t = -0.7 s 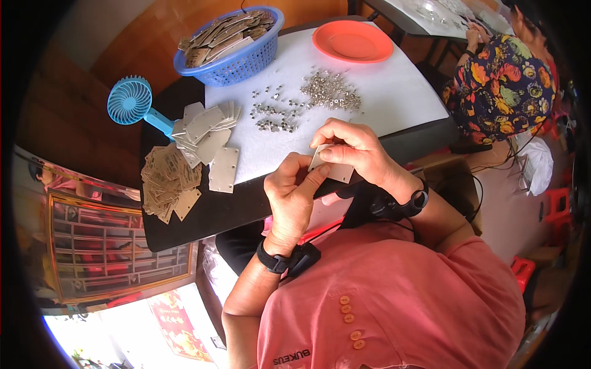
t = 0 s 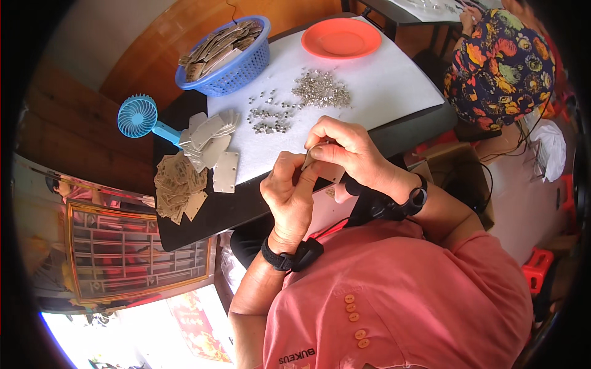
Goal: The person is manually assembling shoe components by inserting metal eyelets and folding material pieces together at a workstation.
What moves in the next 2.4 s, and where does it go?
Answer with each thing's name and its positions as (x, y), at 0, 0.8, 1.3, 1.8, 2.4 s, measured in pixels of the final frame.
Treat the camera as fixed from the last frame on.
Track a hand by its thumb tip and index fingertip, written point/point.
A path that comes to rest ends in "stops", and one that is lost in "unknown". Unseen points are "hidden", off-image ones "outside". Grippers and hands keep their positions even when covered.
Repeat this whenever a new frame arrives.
small beige card with holes: (323, 167) (325, 178) (318, 180) (312, 162) (300, 170)
left hand: (314, 164)/(308, 165) (319, 172)/(311, 167) (312, 172)/(302, 166) (308, 174)/(301, 169) (307, 188)/(302, 177)
right hand: (314, 150)/(315, 148) (316, 160)/(320, 158) (316, 163)/(319, 158) (316, 151)/(317, 148) (329, 163)/(326, 163)

